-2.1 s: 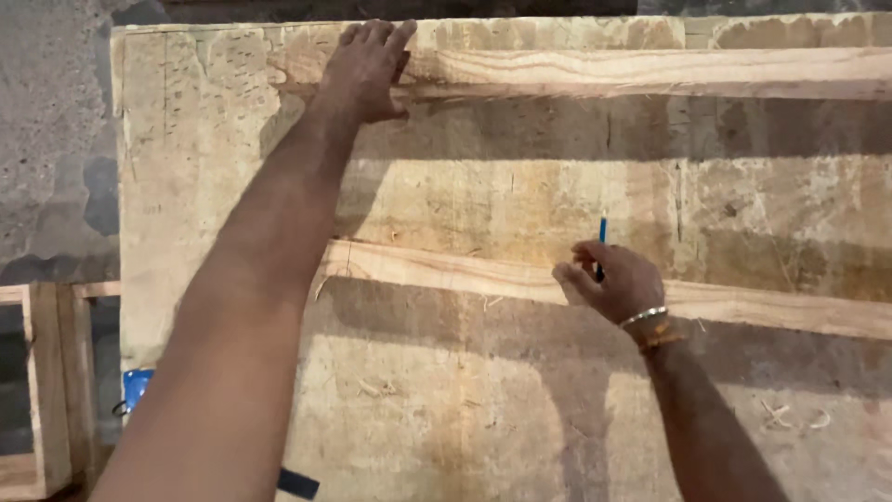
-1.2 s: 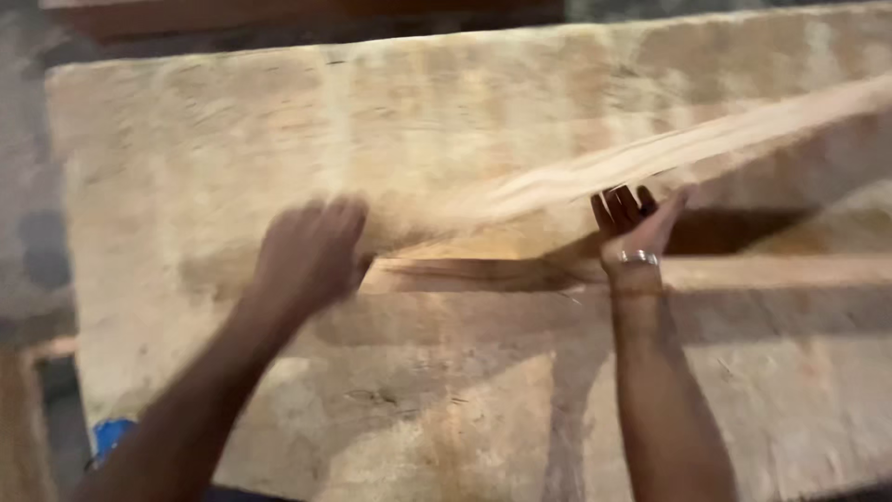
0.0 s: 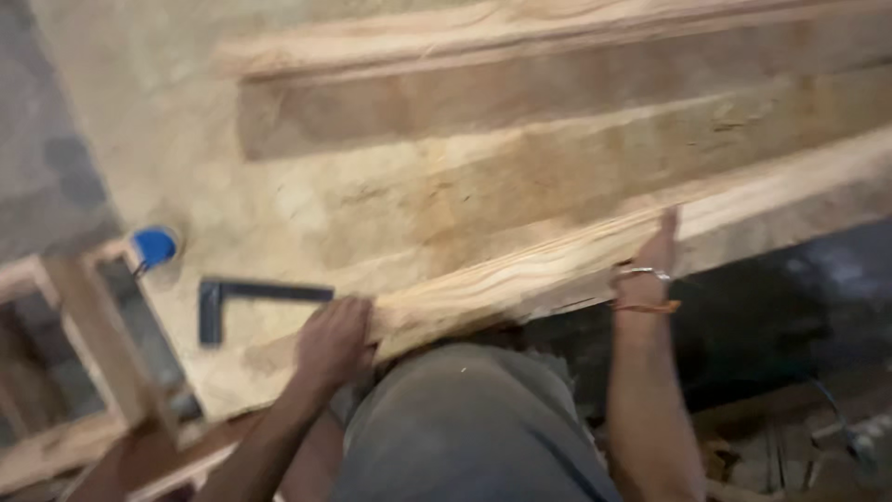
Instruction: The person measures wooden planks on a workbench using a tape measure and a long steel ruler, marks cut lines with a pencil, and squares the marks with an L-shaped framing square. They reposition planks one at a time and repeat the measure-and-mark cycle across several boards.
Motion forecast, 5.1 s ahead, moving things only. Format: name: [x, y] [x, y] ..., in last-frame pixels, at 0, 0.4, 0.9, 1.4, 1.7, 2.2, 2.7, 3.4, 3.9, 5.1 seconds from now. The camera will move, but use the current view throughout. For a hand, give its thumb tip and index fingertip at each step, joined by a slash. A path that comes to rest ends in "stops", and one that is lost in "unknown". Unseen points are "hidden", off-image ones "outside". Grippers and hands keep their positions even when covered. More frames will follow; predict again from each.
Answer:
long wooden plank: [613, 240] [635, 240] [604, 271] [617, 192] stops
long wooden plank: [606, 229] [631, 226] hidden hidden hidden hidden hidden hidden hidden hidden
blue and white tape measure: [155, 247] [155, 247] [155, 247] [155, 247] [165, 242] [206, 236] [517, 320] [668, 282] [758, 214] [827, 168]
blue pencil: hidden [618, 227] [556, 256] [480, 327] [479, 341] [448, 358] [572, 323] [841, 301] outside outside
left hand: [376, 343]/[369, 300] [410, 326]/[411, 294] [368, 350]/[366, 328] [234, 290]/[204, 276] [198, 246]/[151, 221] [219, 229]/[207, 210] [532, 323]/[530, 299] [672, 292]/[672, 279] [758, 218]/[735, 212] [843, 161]/[819, 165]
right hand: [673, 210]/[658, 227] [571, 252]/[596, 228] [519, 277]/[535, 258] [459, 314]/[457, 318] [459, 322]/[453, 327] [430, 347]/[427, 342] [549, 328]/[545, 314] [812, 288]/[827, 288] outside outside

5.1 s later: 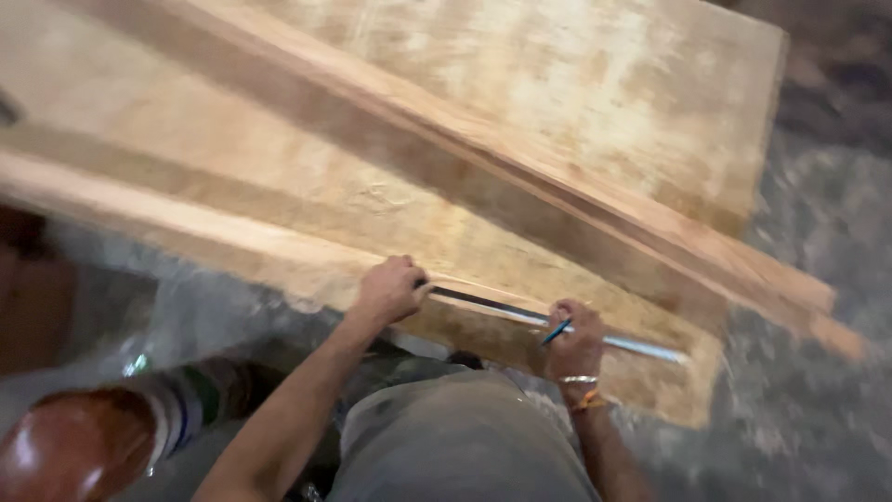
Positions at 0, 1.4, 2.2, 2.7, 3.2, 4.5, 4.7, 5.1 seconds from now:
blue and white tape measure: [414, 284] outside outside outside outside outside outside outside
blue pencil: [557, 330] [52, 205] outside outside outside outside outside outside
left hand: [431, 289]/[422, 285] outside outside outside outside outside outside outside
right hand: [554, 311]/[561, 305] [38, 192]/[39, 184] outside outside outside outside outside outside

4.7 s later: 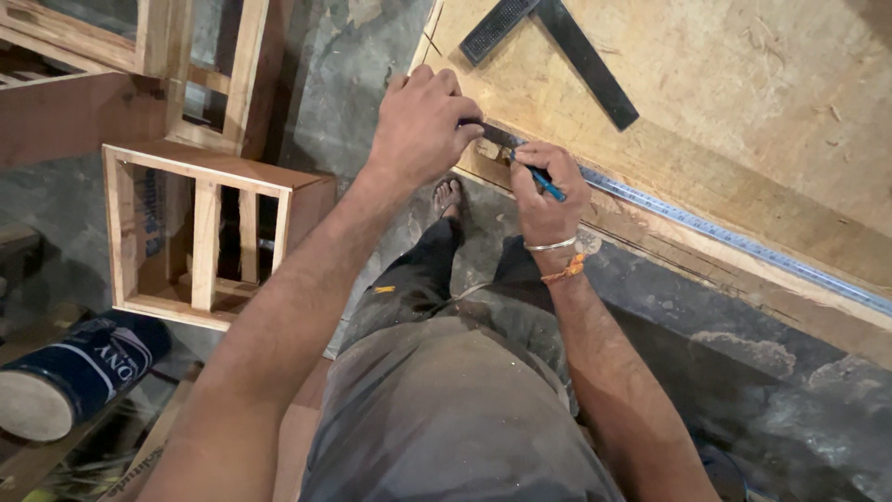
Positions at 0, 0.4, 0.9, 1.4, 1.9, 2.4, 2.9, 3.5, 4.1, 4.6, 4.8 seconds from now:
blue and white tape measure: [457, 123] [460, 119] [463, 112] [445, 88] [434, 88] [435, 89] [436, 88] [435, 86] [462, 163] [559, 203] [553, 205]
blue pencil: [544, 183] [545, 181] [543, 171] [541, 155] [540, 154] [540, 155] [543, 152] [544, 152] [571, 265] [607, 261] [622, 260]
left hand: [479, 133]/[472, 121] [480, 133]/[475, 120] [479, 129]/[475, 117] [464, 113]/[460, 102] [453, 109]/[447, 98] [450, 110]/[442, 101] [450, 109]/[442, 97] [450, 108]/[442, 96] [467, 170]/[458, 163] [579, 227]/[572, 219] [570, 222]/[561, 212]
right hand: [522, 162]/[524, 159] [521, 163]/[522, 159] [523, 157]/[525, 152] [518, 144]/[522, 139] [515, 142]/[520, 137] [516, 142]/[518, 137] [519, 139]/[521, 137] [516, 139]/[520, 136] [574, 239]/[571, 218] [709, 250]/[674, 248] [676, 239]/[640, 246]

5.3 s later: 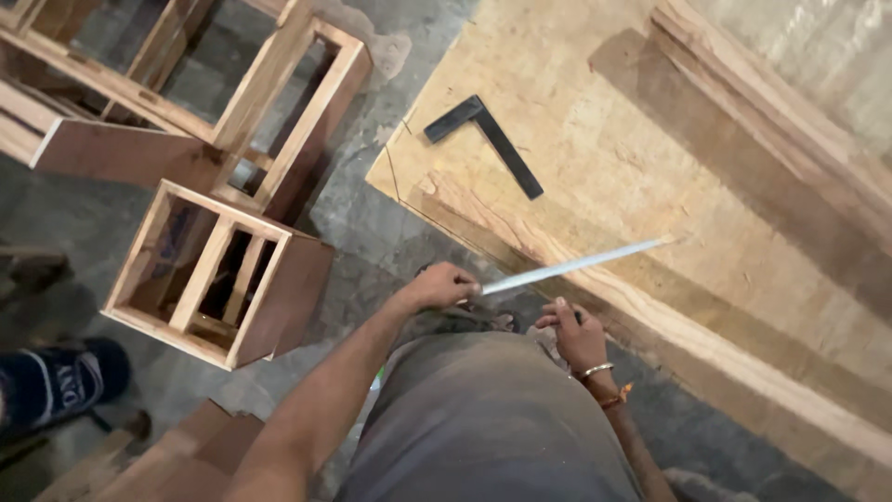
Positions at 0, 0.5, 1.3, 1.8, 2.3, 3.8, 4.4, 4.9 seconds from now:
blue and white tape measure: [466, 289] [463, 256] [589, 177] stops
black L-shaped square: [491, 128] [491, 128] [474, 107] [488, 119] [555, 137] [469, 179] stops
blue pencil: [576, 317] hidden hidden hidden hidden [514, 173] stops
left hand: [477, 288]/[477, 287] [491, 216]/[500, 235] [472, 218]/[473, 228] [491, 223]/[488, 235] [497, 216]/[491, 232] [455, 193]/[451, 197] stops
right hand: [560, 300]/[546, 309] [474, 293]/[482, 243] [475, 141]/[489, 116] [456, 135]/[461, 124] [503, 154]/[529, 135] [493, 171]/[488, 166] stops

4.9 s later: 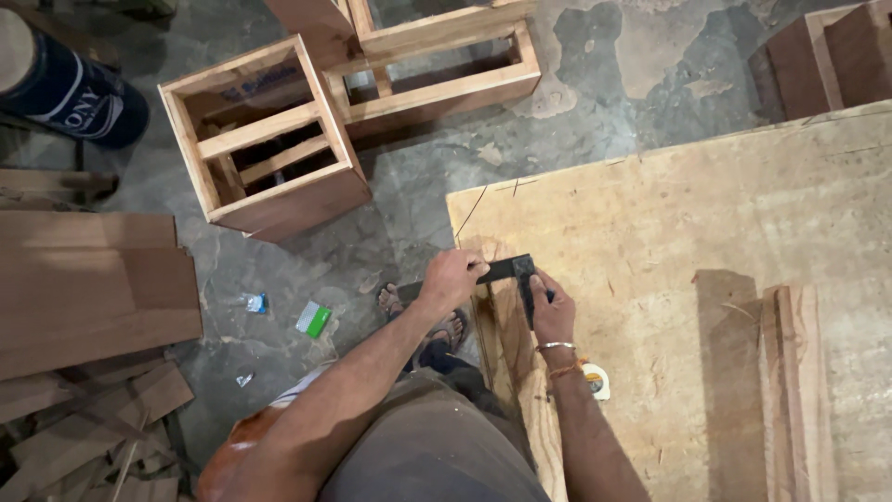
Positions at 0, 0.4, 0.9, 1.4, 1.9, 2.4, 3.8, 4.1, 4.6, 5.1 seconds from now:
black L-shaped square: [507, 268] [510, 266] [512, 265] [511, 266] [509, 269] [511, 270] [496, 283] stops
blue pencil: [548, 294] [564, 271] [549, 287] [550, 290] [549, 289] [553, 288] [531, 249] [546, 242] [525, 247] [541, 239]
right hand: [534, 278]/[532, 269] [592, 248]/[569, 252] [534, 273]/[534, 263] [536, 274]/[535, 264] [537, 275]/[536, 265] [542, 272]/[537, 265] [510, 257]/[511, 259] [529, 251]/[534, 251] [506, 253]/[514, 259] [520, 247]/[532, 251]

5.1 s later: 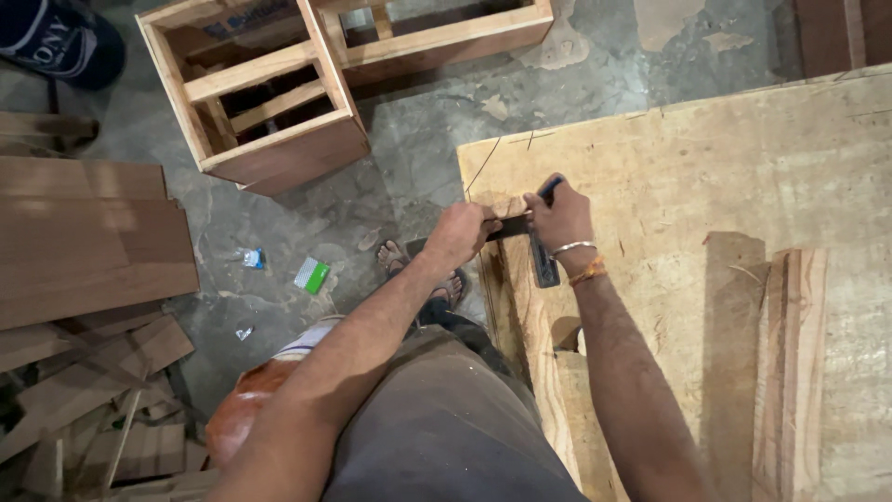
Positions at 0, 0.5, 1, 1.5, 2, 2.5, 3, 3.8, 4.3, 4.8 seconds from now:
long wooden plank: [552, 404] [552, 404] [552, 404] [552, 404] [552, 404] [552, 404] [552, 404] outside outside outside
black L-shaped square: [514, 226] [504, 230] [519, 226] [524, 227] [567, 248] [653, 231] stops
blue pencil: [548, 188] [534, 197] [556, 191] [571, 193] [610, 249] [626, 344] [541, 375] [528, 379] [546, 501] outside
left hand: [497, 224]/[494, 225] [495, 224]/[493, 223] [497, 227]/[498, 224] [500, 225]/[496, 222] [537, 246]/[530, 245] [490, 222]/[512, 206] [557, 213]/[569, 196] [467, 276]/[508, 261] [485, 316]/[516, 309] [611, 336]/[650, 327]
right hand: [526, 197]/[539, 201] [511, 202]/[519, 208] [531, 199]/[540, 205] [556, 199]/[571, 199] [598, 244]/[592, 249] [621, 333]/[622, 324] [533, 362]/[545, 361] [508, 361]/[535, 366] [524, 500]/[552, 488] outside

